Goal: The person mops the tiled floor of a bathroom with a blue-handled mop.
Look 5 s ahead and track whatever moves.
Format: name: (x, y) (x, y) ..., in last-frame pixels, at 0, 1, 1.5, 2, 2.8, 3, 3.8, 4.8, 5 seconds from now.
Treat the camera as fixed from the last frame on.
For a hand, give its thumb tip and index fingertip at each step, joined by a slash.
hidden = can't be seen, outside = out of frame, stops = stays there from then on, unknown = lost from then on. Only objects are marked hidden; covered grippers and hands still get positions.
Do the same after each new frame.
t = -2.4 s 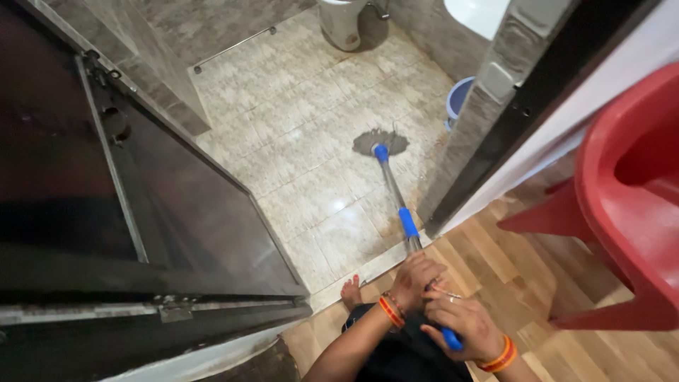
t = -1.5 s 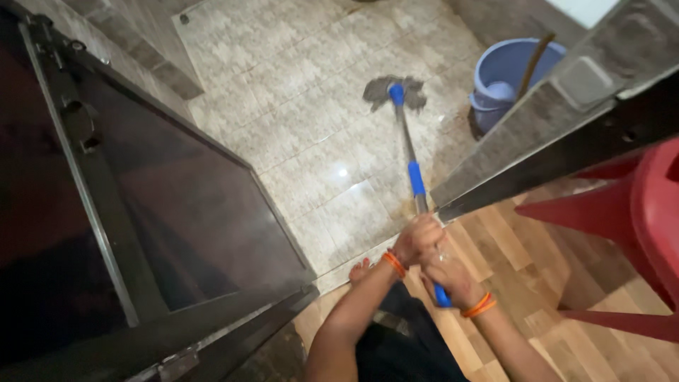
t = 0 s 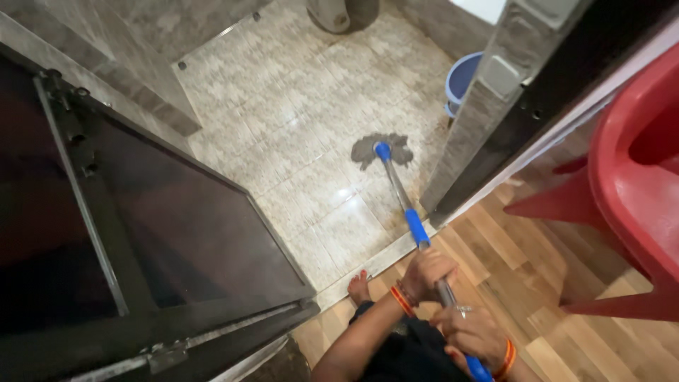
blue-handled mop with grey head: (415, 225) (402, 225) (426, 277) (393, 201) (407, 241) (421, 270) (380, 176) (423, 262) (410, 245)
left hand: (451, 273)/(451, 272) (427, 274)/(430, 268) (465, 322)/(465, 323) (419, 244)/(416, 243) (436, 286)/(438, 279) (467, 309)/(465, 303) (403, 218)/(405, 210) (465, 301)/(463, 300) (450, 284)/(446, 284)
right hand: (447, 342)/(454, 345) (419, 340)/(423, 328) outside (407, 291)/(409, 289) (437, 359)/(440, 349) outside (394, 257)/(393, 250) outside (454, 361)/(458, 355)

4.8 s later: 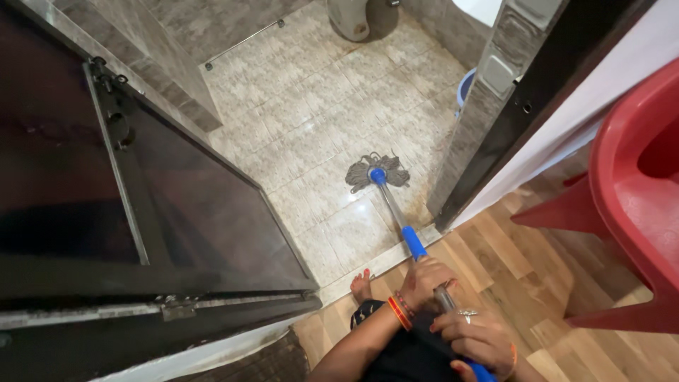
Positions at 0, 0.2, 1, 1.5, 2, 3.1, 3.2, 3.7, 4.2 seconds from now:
blue-handled mop with grey head: (414, 242) (404, 227) (380, 178) (404, 249) (394, 224) (395, 214) (399, 224) (400, 232) (372, 176)
left hand: (453, 284)/(452, 283) (441, 268)/(437, 267) (397, 226)/(407, 211) (449, 304)/(439, 294) (439, 274)/(434, 270) (432, 276)/(432, 264) (443, 280)/(442, 266) (446, 281)/(439, 280) (393, 224)/(393, 218)
right hand: (452, 357)/(456, 350) (435, 330)/(440, 326) (392, 265)/(390, 253) (446, 355)/(450, 344) (421, 333)/(429, 319) (420, 313)/(422, 303) (433, 326)/(436, 317) (423, 344)/(432, 334) (375, 258)/(379, 254)

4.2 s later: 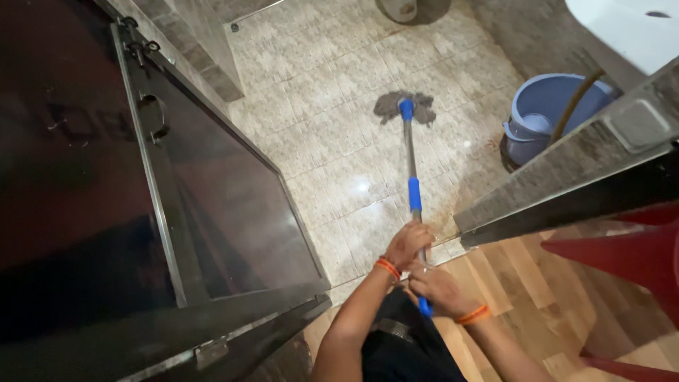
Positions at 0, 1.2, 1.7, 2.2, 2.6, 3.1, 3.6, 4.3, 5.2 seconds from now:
blue-handled mop with grey head: (414, 194) (467, 306) (430, 209) (433, 198) (471, 283) (451, 253) (434, 178) (478, 294) (434, 177)
left hand: (428, 248)/(430, 242) (522, 374)/(509, 371) (457, 258)/(450, 262) (447, 264)/(454, 250) (505, 376)/(505, 362) (486, 318)/(470, 321) (446, 239)/(448, 232) (529, 375)/(514, 371) (446, 243)/(445, 230)
right hand: (410, 291)/(416, 288) outside (436, 312)/(442, 313) (445, 302)/(441, 290) outside (454, 376)/(465, 378) (432, 272)/(434, 265) outside (430, 270)/(434, 261)

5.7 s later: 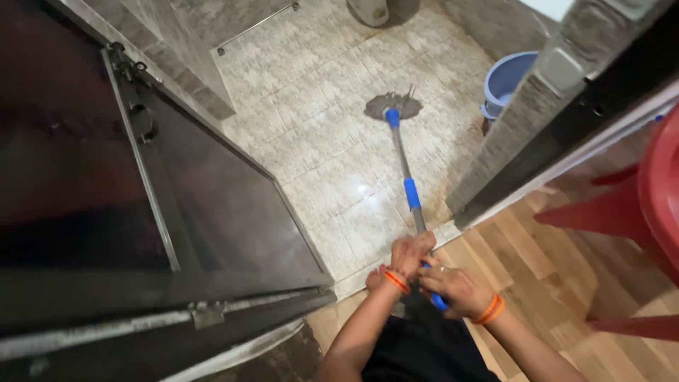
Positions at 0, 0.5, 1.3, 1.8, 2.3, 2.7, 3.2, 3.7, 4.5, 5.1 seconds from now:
blue-handled mop with grey head: (411, 193) (418, 239) (383, 154) (424, 215) (473, 242) (456, 174) (447, 156) (468, 243) (450, 159) (457, 212)
left hand: (433, 252)/(428, 250) (466, 315)/(451, 295) (405, 212)/(408, 200) (467, 281)/(468, 264) (512, 325)/(511, 310) (474, 250)/(475, 231) (450, 211)/(459, 207) (489, 311)/(493, 298) (451, 219)/(458, 209) (466, 274)/(468, 264)
right hand: (426, 293)/(421, 284) (453, 359)/(456, 356) (403, 239)/(402, 232) (461, 323)/(462, 315) (502, 363)/(507, 367) (454, 253)/(453, 251) (432, 244)/(435, 234) (467, 372)/(477, 361) (435, 249)/(439, 242) (450, 318)/(455, 307)

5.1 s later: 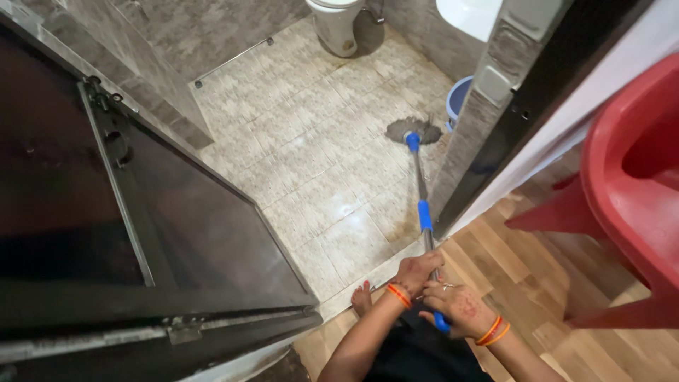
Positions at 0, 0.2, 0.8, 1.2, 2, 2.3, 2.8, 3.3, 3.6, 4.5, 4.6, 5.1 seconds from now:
blue-handled mop with grey head: (424, 215) (432, 239) (419, 209) (411, 171) (443, 255) (438, 237) (408, 171) (421, 204) (439, 247) (404, 172) (405, 172) (421, 223)
left hand: (439, 276)/(440, 266) (457, 299)/(456, 282) (444, 262)/(434, 263) (419, 222)/(423, 214) (485, 315)/(471, 315) (475, 290)/(466, 291) (417, 222)/(422, 218) (436, 260)/(439, 255) (473, 315)/(470, 305) (416, 225)/(420, 217) (415, 226)/(419, 216) (445, 286)/(444, 273)
right hand: (423, 315)/(427, 304) (439, 348)/(445, 337) (421, 299)/(423, 295) (400, 251)/(400, 244) (461, 376)/(469, 371) (454, 339)/(460, 343) (404, 248)/(405, 239) (424, 299)/(424, 288) (472, 359)/(474, 354) (404, 249)/(405, 239) (404, 252)/(405, 240) (434, 324)/(436, 311)

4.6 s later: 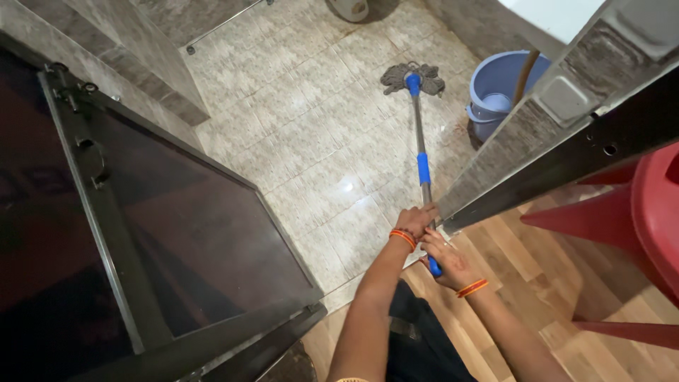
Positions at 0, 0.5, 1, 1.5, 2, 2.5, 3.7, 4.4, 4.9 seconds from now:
blue-handled mop with grey head: (422, 169) (446, 239) (467, 278) (434, 177) (438, 186) (476, 274) (430, 193) (457, 279) (411, 175)
left hand: (429, 226)/(434, 216) (467, 306)/(467, 293) (502, 324)/(501, 322) (457, 234)/(457, 212) (466, 252)/(465, 240) (540, 343)/(536, 334) (456, 272)/(454, 256) (535, 365)/(516, 363) (446, 236)/(442, 227)
right hand: (420, 260)/(421, 247) (460, 361)/(463, 346) outside (446, 262)/(444, 245) (451, 274)/(446, 255) outside (444, 302)/(439, 293) outside (443, 268)/(432, 259)

